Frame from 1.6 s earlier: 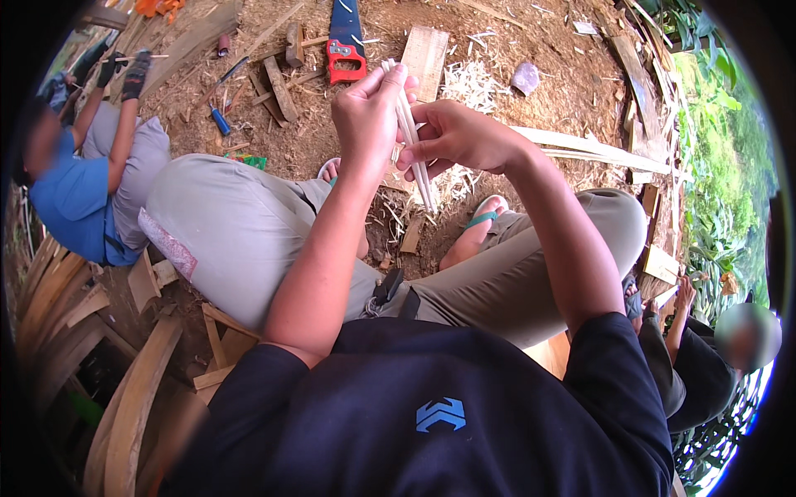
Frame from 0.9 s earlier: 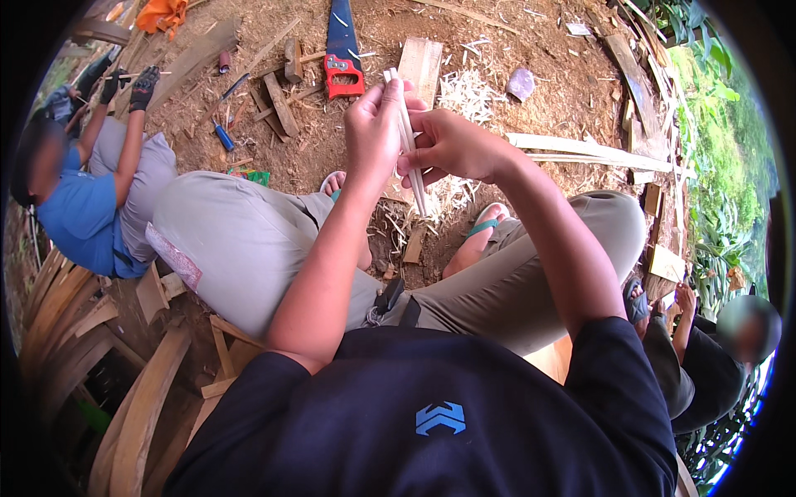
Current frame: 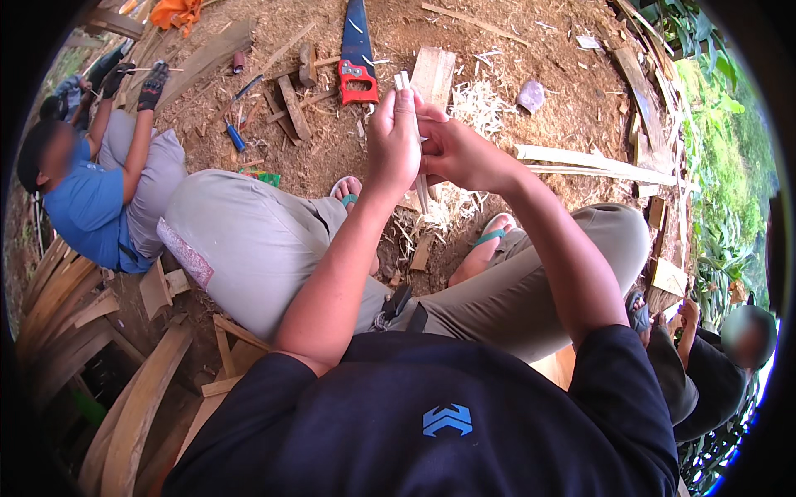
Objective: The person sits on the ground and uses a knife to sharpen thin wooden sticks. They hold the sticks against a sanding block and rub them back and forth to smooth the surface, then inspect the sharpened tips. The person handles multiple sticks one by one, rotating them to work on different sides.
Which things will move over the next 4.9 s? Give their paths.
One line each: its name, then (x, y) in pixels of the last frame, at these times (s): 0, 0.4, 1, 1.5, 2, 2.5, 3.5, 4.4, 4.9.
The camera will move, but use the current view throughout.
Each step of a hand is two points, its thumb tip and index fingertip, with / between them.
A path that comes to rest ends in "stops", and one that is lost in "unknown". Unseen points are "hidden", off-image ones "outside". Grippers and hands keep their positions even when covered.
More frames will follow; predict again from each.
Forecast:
curved knife with wooden handle: (406, 120) (406, 120) (426, 154) (428, 166) (450, 151) (432, 159) (423, 167) (420, 152) (420, 154)
thin pale wooden stick: (414, 149) (376, 150) (392, 172) (383, 185) (368, 187) (378, 149) (375, 157) stops
thin pale wooden stick: (420, 149) (382, 151) (396, 173) (387, 186) (370, 188) (380, 150) (377, 158) stops
left hand: (400, 88)/(422, 103) (360, 88)/(377, 98) (394, 131)/(402, 142) (395, 153)/(397, 161) (383, 155)/(383, 161) (383, 148)/(379, 148) (379, 157)/(374, 155) stops
right hand: (408, 167)/(396, 126) (441, 142)/(443, 123) (420, 175)/(445, 158) (429, 165)/(435, 160) (445, 162)/(449, 168) (420, 169)/(423, 180) (415, 178)/(416, 183) stops

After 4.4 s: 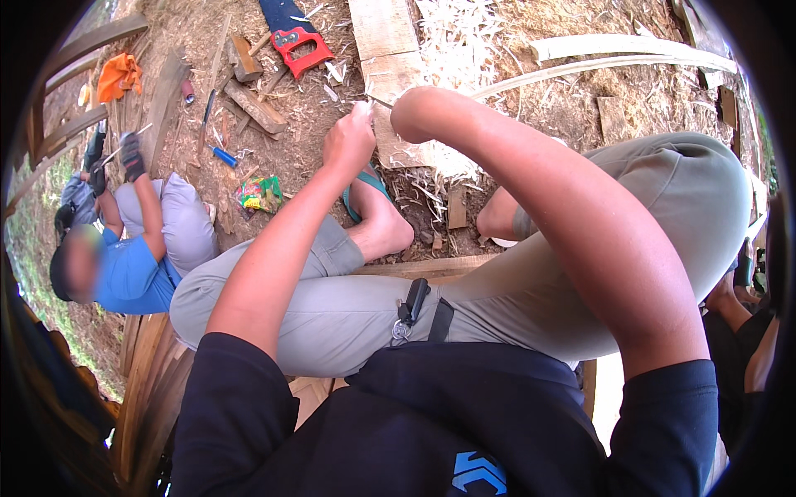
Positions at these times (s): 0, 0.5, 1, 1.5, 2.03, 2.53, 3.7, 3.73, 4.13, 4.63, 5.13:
curved knife with wooden handle: (389, 107) (393, 108) (398, 114) (394, 114) (414, 123) (414, 64) (437, 36) (436, 36) (422, 74) (413, 41) (415, 84)
thin pale wooden stick: (364, 117) (364, 114) (360, 110) (360, 111) (363, 109) (364, 103) (408, 135) (407, 137) (357, 150) (388, 122) (395, 123)
thin pale wooden stick: (368, 117) (368, 114) (364, 111) (364, 113) (367, 110) (369, 103) (411, 114) (411, 114) (411, 114) (407, 74) (415, 63)
left hand: (368, 115)/(363, 113) (367, 114)/(364, 113) (364, 109)/(363, 117) (363, 110)/(363, 117) (364, 109)/(366, 112) (367, 103)/(373, 109) (388, 74)/(387, 76) (392, 77)/(397, 82) (350, 116)/(361, 120) (389, 114)/(401, 122) (393, 119)/(398, 123)
right hand: (411, 131)/(410, 133) (414, 130)/(416, 132) (418, 140)/(422, 139) (414, 138)/(419, 140) (418, 142)/(431, 144) (401, 91)/(425, 98) (424, 77)/(437, 67) (423, 78)/(436, 67) (415, 111)/(440, 99) (409, 79)/(421, 67) (418, 97)/(449, 99)

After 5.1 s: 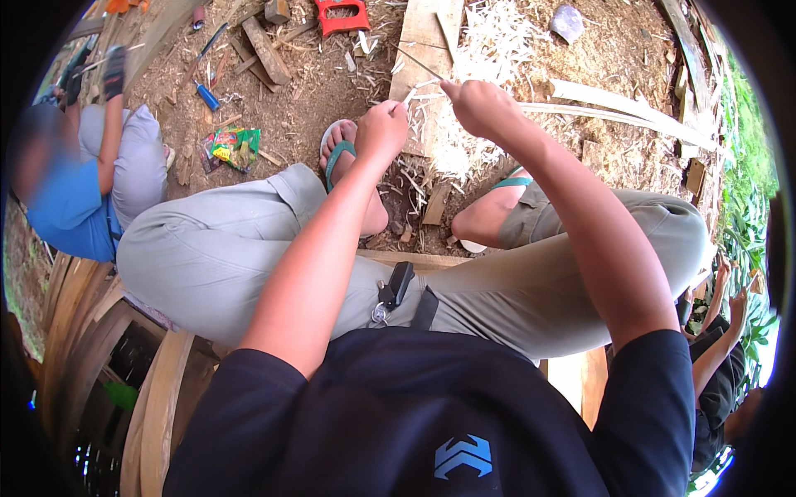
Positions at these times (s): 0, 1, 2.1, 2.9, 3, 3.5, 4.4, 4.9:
curved knife with wooden handle: (440, 80) (440, 114) (433, 108) (445, 104) (443, 111) (443, 115) (443, 112) (434, 112)
right hand: (442, 91)/(464, 103) (436, 124)/(462, 135) (454, 157)/(454, 130) (447, 114)/(460, 128) (445, 119)/(459, 133) (459, 136)/(462, 139) (449, 127)/(463, 136) (450, 138)/(453, 135)

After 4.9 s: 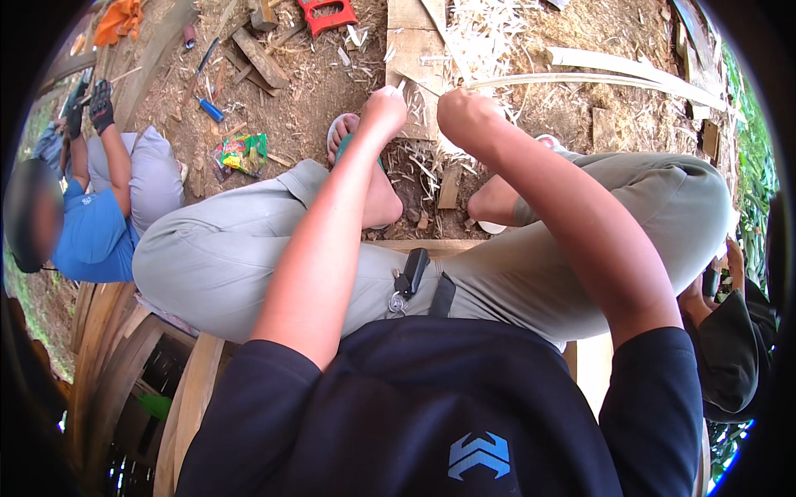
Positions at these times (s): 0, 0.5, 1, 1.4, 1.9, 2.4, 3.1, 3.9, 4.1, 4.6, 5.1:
curved knife with wooden handle: (437, 94) (449, 86) (446, 89) (436, 86) (427, 84) (430, 89) (447, 78) (446, 93) (447, 98) (435, 96) (444, 102)
right hand: (456, 119)/(459, 116) (474, 102)/(471, 105) (468, 108)/(466, 109) (467, 101)/(464, 106) (457, 103)/(453, 104) (446, 113)/(449, 114) (452, 84)/(462, 92) (460, 102)/(465, 107) (454, 107)/(467, 112) (454, 117)/(460, 120) (447, 115)/(456, 119)

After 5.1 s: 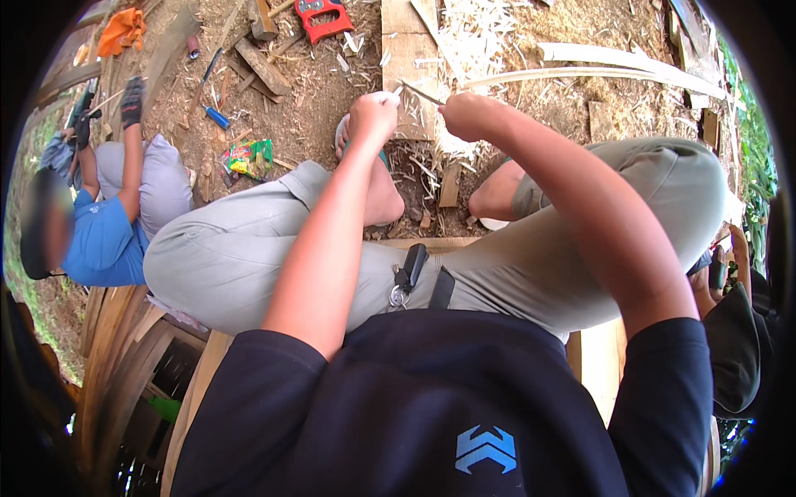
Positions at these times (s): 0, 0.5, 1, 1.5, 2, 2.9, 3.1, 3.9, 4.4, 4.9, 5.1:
curved knife with wooden handle: (439, 103) (429, 91) (427, 103) (425, 104) (414, 97) (423, 97) (423, 88) (425, 99) (397, 101) (432, 92) (441, 101)
thin pale wooden stick: (394, 94) (382, 99) (381, 101) (381, 101) (360, 131) (381, 101) (383, 99) (381, 102) (372, 106) (389, 99) (400, 117)
left hand: (392, 99)/(392, 105) (380, 105)/(384, 110) (381, 104)/(385, 110) (381, 104)/(385, 107) (382, 103)/(385, 105) (382, 105)/(384, 109) (382, 105)/(385, 109) (380, 107)/(384, 114) (376, 107)/(379, 119) (389, 104)/(391, 115) (398, 116)/(398, 135)
right hand: (443, 116)/(453, 119) (433, 96)/(451, 105) (448, 117)/(447, 121) (447, 120)/(445, 123) (441, 111)/(439, 117) (446, 109)/(445, 115) (432, 101)/(437, 104) (435, 108)/(450, 112) (427, 123)/(429, 121) (452, 110)/(458, 114) (456, 118)/(461, 123)

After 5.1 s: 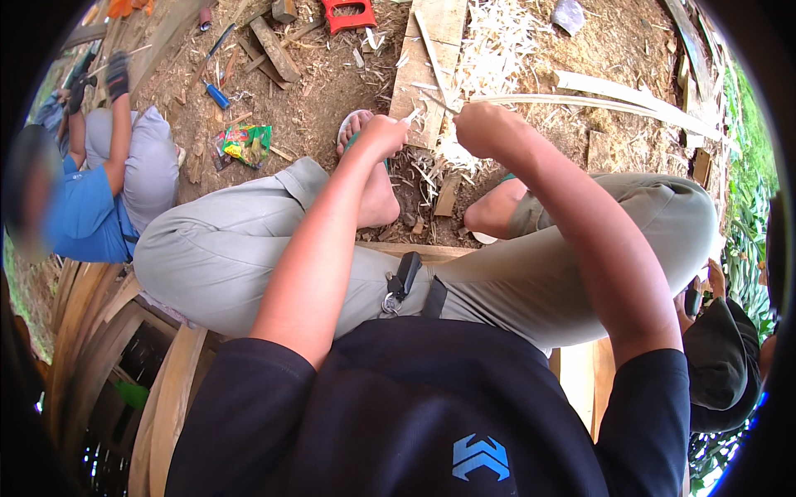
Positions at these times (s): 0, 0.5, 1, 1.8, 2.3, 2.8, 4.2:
curved knife with wooden handle: (454, 112) (447, 129) (451, 130) (442, 123) (444, 131) (444, 125) outside
thin pale wooden stick: (407, 121) (400, 119) (401, 119) (398, 121) (401, 118) (402, 119) (371, 36)
left hand: (406, 120)/(402, 139) (400, 120)/(374, 123) (404, 120)/(386, 134) (401, 120)/(386, 139) (401, 120)/(387, 139) (402, 120)/(389, 140) (367, 43)/(400, 45)
right hand: (467, 131)/(470, 136) (454, 143)/(462, 149) (466, 143)/(469, 147) (463, 159)/(464, 154) (466, 146)/(475, 158) (472, 137)/(479, 149) outside/(472, 35)

